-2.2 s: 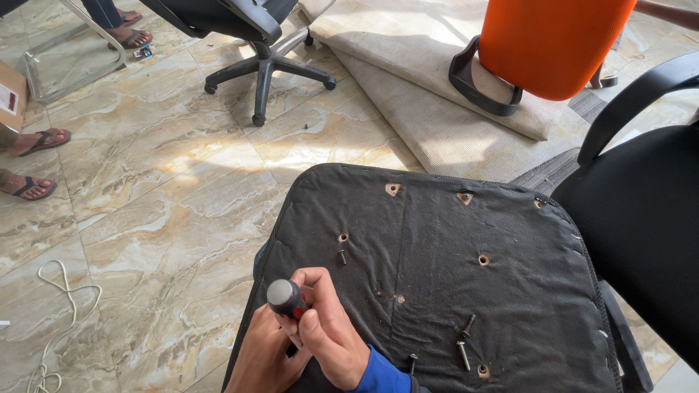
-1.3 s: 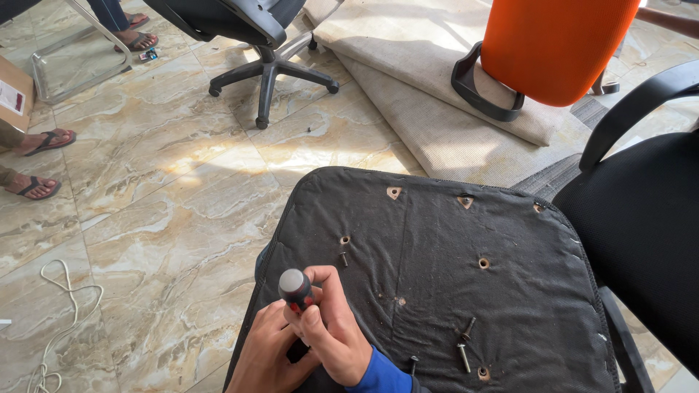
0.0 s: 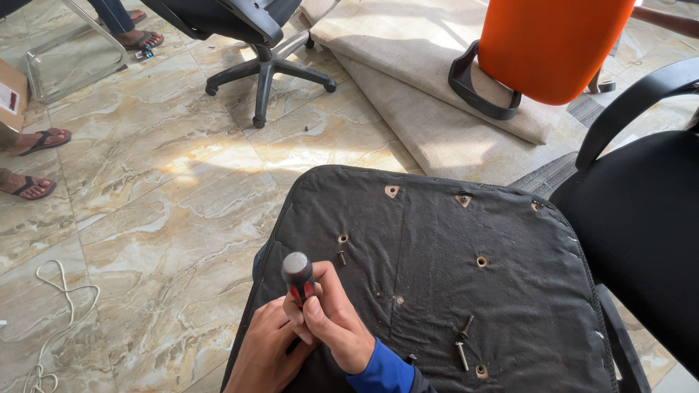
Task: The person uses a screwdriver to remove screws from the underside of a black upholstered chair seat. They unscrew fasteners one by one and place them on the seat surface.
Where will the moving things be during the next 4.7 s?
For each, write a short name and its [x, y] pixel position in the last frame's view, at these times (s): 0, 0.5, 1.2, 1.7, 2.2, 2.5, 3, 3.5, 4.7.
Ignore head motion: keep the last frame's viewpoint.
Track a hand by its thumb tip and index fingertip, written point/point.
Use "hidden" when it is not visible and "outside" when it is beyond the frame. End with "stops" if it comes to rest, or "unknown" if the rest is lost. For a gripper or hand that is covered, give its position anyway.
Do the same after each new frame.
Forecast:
red and black screwdriver: [303, 286] [293, 293] [284, 304] [289, 303] [291, 310] [284, 301] [295, 299] [295, 302] [301, 301]
right hand: [312, 297]/[295, 290] [313, 291]/[287, 304] [304, 304]/[287, 298] [309, 301]/[288, 303] [312, 294]/[281, 316] [302, 302]/[285, 297] [316, 291]/[289, 306] stops

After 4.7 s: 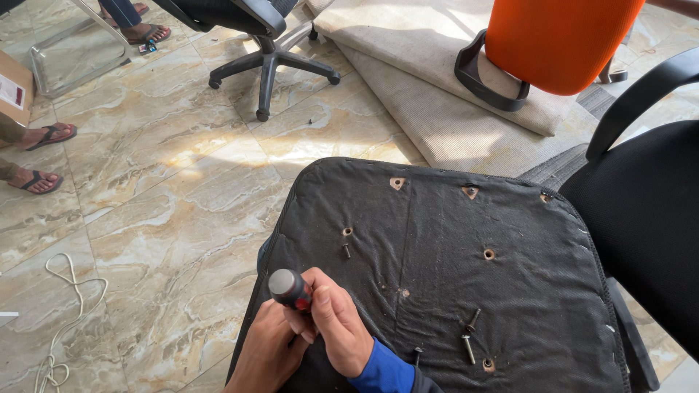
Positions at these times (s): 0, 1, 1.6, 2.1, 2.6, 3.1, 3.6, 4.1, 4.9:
red and black screwdriver: [299, 297] [296, 286] [303, 293] [307, 281] [307, 286] [308, 289] [304, 282] [306, 282] [304, 273]
right hand: [320, 286]/[289, 300] [319, 290]/[295, 295] [330, 277]/[293, 299] [330, 284]/[302, 286] [332, 280]/[297, 295] [334, 274]/[295, 295] [333, 280]/[300, 287] [333, 274]/[297, 294] [324, 277]/[301, 273]

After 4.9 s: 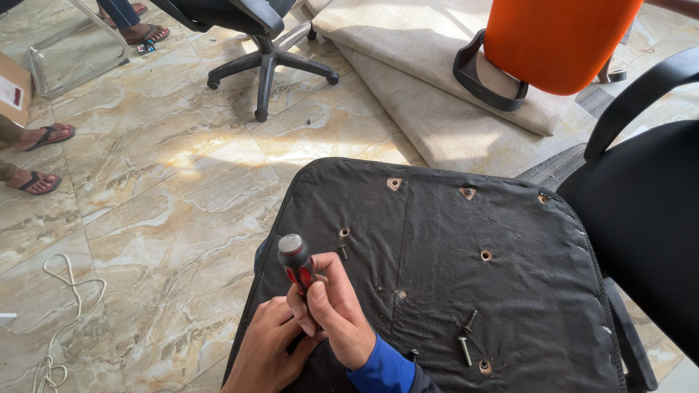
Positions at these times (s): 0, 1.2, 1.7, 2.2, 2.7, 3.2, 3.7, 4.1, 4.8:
red and black screwdriver: [301, 274] [316, 269] [313, 278] [303, 274] [298, 289] [313, 279] [365, 244] [373, 237] [447, 250]
short black screw: hidden hidden hidden hidden hidden [328, 327] [324, 326] [320, 314] [322, 323]
left hand: [320, 338]/[313, 327] [322, 338]/[317, 324] [321, 339]/[315, 327] [321, 341]/[315, 330] [321, 339]/[312, 328] [326, 338]/[319, 321] [323, 332]/[321, 315] [321, 324]/[318, 308] [324, 359]/[325, 320]
right hand: [321, 279]/[299, 274] [341, 268]/[306, 292] [338, 267]/[300, 288] [329, 280]/[298, 276] [323, 288]/[296, 294] [338, 276]/[298, 294] [383, 246]/[340, 247] [388, 230]/[357, 250] [460, 253]/[425, 253]

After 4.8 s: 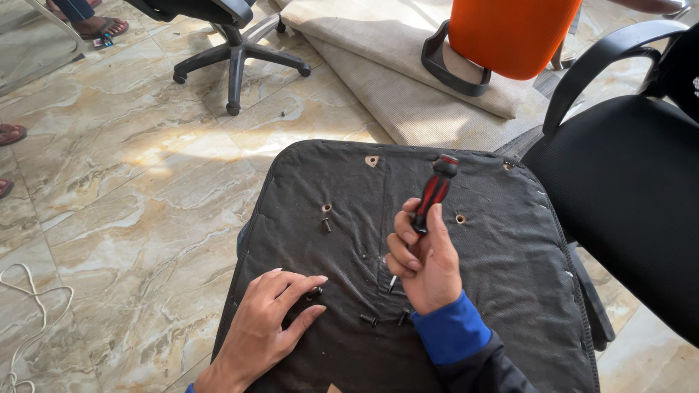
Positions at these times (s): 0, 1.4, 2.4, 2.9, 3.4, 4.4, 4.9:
red and black screwdriver: [428, 204] [515, 348] outside outside [515, 353] [484, 141] [477, 131]
short black screw: [315, 293] [284, 251] stops
left hand: [323, 312]/[322, 277] [375, 386]/[379, 360] outside outside/[375, 381] [360, 379]/[336, 302] [373, 235]/[365, 200] [394, 217]/[377, 179]
right hand: [440, 205]/[409, 208] [561, 361]/[505, 312] outside/[493, 355] outside/[469, 361] [562, 352]/[496, 311] [475, 140]/[504, 97] [461, 143]/[489, 89]

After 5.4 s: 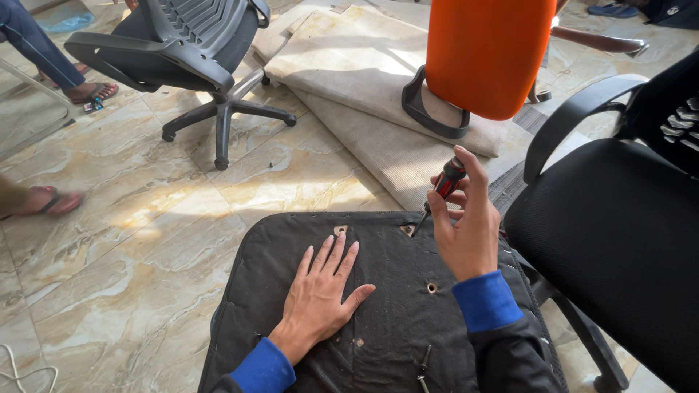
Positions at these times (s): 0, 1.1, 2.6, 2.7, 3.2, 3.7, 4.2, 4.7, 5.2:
red and black screwdriver: [441, 189] [429, 192] [432, 182] [426, 183] [431, 184] [426, 184] [429, 186] [519, 186] [578, 186]
short black screw: [408, 229] [410, 228] [415, 225] [414, 225] [415, 226] [415, 227] [452, 232] [496, 239] [521, 240]
left hand: [372, 288]/[353, 243] [369, 281]/[354, 248] [358, 304]/[353, 269] [358, 302]/[353, 269] [358, 298]/[353, 269] [356, 299]/[352, 272] [367, 300]/[363, 271] [415, 309]/[413, 276] [432, 309]/[431, 276]
right hand: [430, 191]/[460, 149] [455, 184]/[435, 173] [456, 173]/[430, 174] [450, 176]/[422, 178] [458, 169]/[420, 175] [441, 180]/[423, 172] [440, 191]/[433, 179] [537, 194]/[517, 181] [605, 194]/[566, 185]

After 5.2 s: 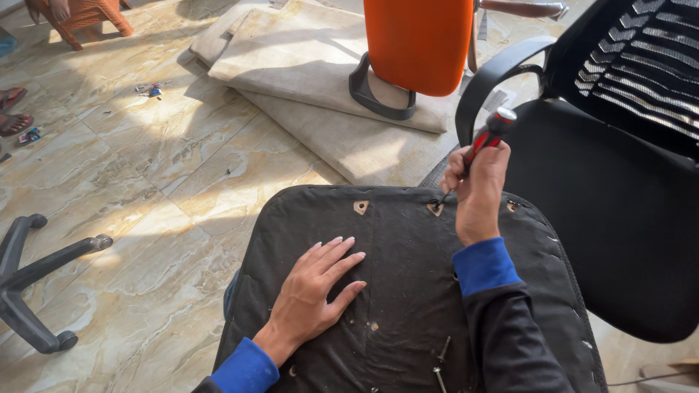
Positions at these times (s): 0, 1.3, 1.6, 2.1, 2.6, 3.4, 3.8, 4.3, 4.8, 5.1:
red and black screwdriver: [481, 146] [535, 177] [550, 168] [537, 148] [531, 142] [523, 140] [514, 141] [504, 152] [495, 154] [505, 153]
short black screw: [436, 206] [482, 217] [482, 217] [482, 217] [480, 206] stops
left hand: [362, 286]/[359, 255] [389, 283]/[391, 251] [389, 281]/[391, 250] [383, 274]/[385, 244] stops
right hand: [500, 150]/[473, 147] [553, 176]/[529, 159] [565, 168]/[540, 144] [554, 155]/[536, 124] [539, 148]/[529, 136] [533, 150]/[521, 138] [529, 152]/[506, 144] [538, 152]/[485, 155] [516, 156]/[486, 157] [536, 158]/[494, 154]

